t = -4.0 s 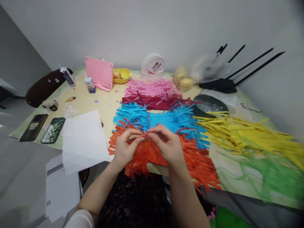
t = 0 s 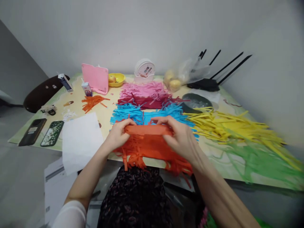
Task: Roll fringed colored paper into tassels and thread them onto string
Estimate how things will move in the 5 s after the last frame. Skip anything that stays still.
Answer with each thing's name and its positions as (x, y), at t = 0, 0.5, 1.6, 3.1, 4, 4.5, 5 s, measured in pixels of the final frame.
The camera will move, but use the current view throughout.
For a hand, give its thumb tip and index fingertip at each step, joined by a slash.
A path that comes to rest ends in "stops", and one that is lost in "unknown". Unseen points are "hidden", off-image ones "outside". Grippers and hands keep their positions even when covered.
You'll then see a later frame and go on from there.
orange fringed paper tassel: (146, 131) (149, 129) (145, 131) (152, 127) stops
left hand: (129, 133)/(136, 129) (127, 131)/(139, 130) (134, 131)/(136, 123) (141, 125)/(145, 125) (142, 126)/(142, 123) (141, 126)/(144, 125) (142, 129)/(145, 126)
right hand: (166, 135)/(156, 127) (172, 131)/(158, 131) (158, 130)/(160, 133) (164, 127)/(161, 126) (161, 126)/(162, 122) (164, 128)/(160, 127) (161, 127)/(159, 124)

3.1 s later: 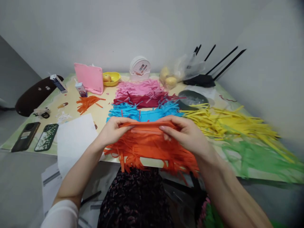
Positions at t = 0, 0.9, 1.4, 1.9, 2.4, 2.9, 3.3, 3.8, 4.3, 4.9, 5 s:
orange fringed paper tassel: (146, 128) (146, 127) (146, 128) (145, 129) (146, 129) (143, 134) (143, 131) (136, 135) (142, 118) (135, 120) (136, 121)
left hand: (135, 127)/(139, 127) (136, 128)/(136, 124) (135, 128)/(138, 127) (137, 131)/(140, 127) (137, 130)/(140, 128) (135, 137)/(139, 137) (135, 137)/(140, 139) (134, 132)/(139, 131) (141, 118)/(143, 118) (130, 110)/(131, 114) (132, 111)/(133, 113)
right hand: (158, 128)/(156, 127) (156, 126)/(157, 122) (158, 129)/(155, 128) (156, 128)/(153, 124) (155, 129)/(151, 129) (158, 138)/(150, 143) (151, 143)/(142, 131) (138, 140)/(134, 139) (145, 118)/(143, 117) (181, 102)/(183, 100) (182, 103)/(184, 101)

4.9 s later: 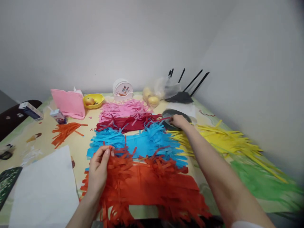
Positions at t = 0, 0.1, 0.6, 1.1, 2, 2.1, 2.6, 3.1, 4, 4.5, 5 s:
orange fringed paper tassel: (116, 161) (117, 163) (107, 183) outside outside hidden outside outside outside (16, 223) (25, 188)
left hand: (109, 149)/(112, 153) (112, 150)/(114, 151) (112, 156)/(114, 156) (117, 172)/(119, 172) (116, 189)/(116, 190) (117, 191)/(116, 188) (115, 189)/(117, 186) (114, 195)/(117, 191) (117, 191)/(117, 190) (34, 180)/(40, 176) (66, 162)/(70, 159)
right hand: (167, 123)/(168, 121) (168, 123)/(169, 121) (168, 119)/(170, 117) (126, 174)/(126, 170) (117, 185)/(118, 188) (119, 184)/(119, 187) (119, 186)/(119, 186) (116, 190)/(119, 187) (122, 185)/(123, 190) (114, 189)/(113, 178) (144, 157)/(142, 155)

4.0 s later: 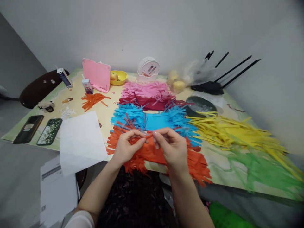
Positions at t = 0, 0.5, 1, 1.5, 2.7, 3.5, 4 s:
orange fringed paper tassel: (146, 141) (84, 134) (77, 124) (82, 125) stops
blue fringed paper sheet: (156, 120) (156, 120) (156, 120) (158, 120) (110, 68) (145, 126) (155, 130)
left hand: (145, 138)/(145, 138) (80, 121)/(83, 121) (95, 120)/(97, 119) (154, 127)/(154, 128) (93, 71)/(93, 69) (133, 130)/(140, 126) (140, 132)/(148, 130)
right hand: (153, 133)/(152, 137) (144, 136)/(142, 131) (164, 126)/(162, 125) (164, 129)/(163, 130) (161, 116)/(157, 110) (158, 132)/(148, 128) (174, 132)/(163, 130)

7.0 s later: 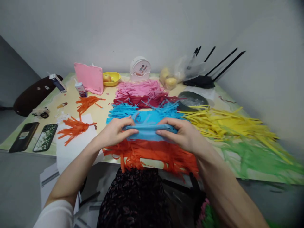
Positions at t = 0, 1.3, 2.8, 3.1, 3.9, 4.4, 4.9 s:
blue fringed paper sheet: (147, 129) (146, 130) (145, 130) (146, 131) (134, 134) (131, 138) (147, 127)
left hand: (138, 131)/(133, 133) (137, 132)/(134, 133) (137, 130)/(137, 130) (135, 133)/(139, 133) (129, 136)/(132, 136) (123, 134)/(129, 132) (144, 120)/(147, 121)
right hand: (156, 131)/(159, 133) (155, 129)/(155, 130) (153, 131)/(152, 130) (154, 132)/(151, 133) (145, 139)/(135, 133) (128, 141)/(130, 142) (144, 124)/(143, 123)

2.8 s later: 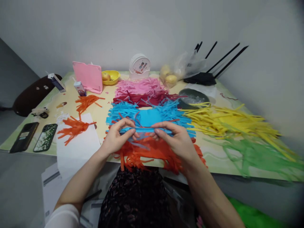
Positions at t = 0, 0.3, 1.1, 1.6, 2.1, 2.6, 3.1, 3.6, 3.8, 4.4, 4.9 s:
blue fringed paper sheet: (145, 129) (145, 130) (134, 134) (130, 137) (147, 127) (128, 120) (131, 123) (132, 122) (133, 127) (131, 130) (132, 130)
left hand: (137, 130)/(137, 129) (135, 132)/(139, 132) (129, 135)/(132, 135) (123, 133)/(129, 132) (144, 119)/(147, 120) (121, 106)/(124, 109) (130, 112)/(129, 114) (132, 116)/(132, 117) (133, 120)/(134, 121) (130, 127)/(133, 128) (131, 128)/(133, 129)
right hand: (153, 130)/(151, 129) (154, 131)/(151, 132) (145, 138)/(134, 133) (127, 140)/(129, 141) (144, 123)/(143, 122) (185, 99)/(186, 98) unknown

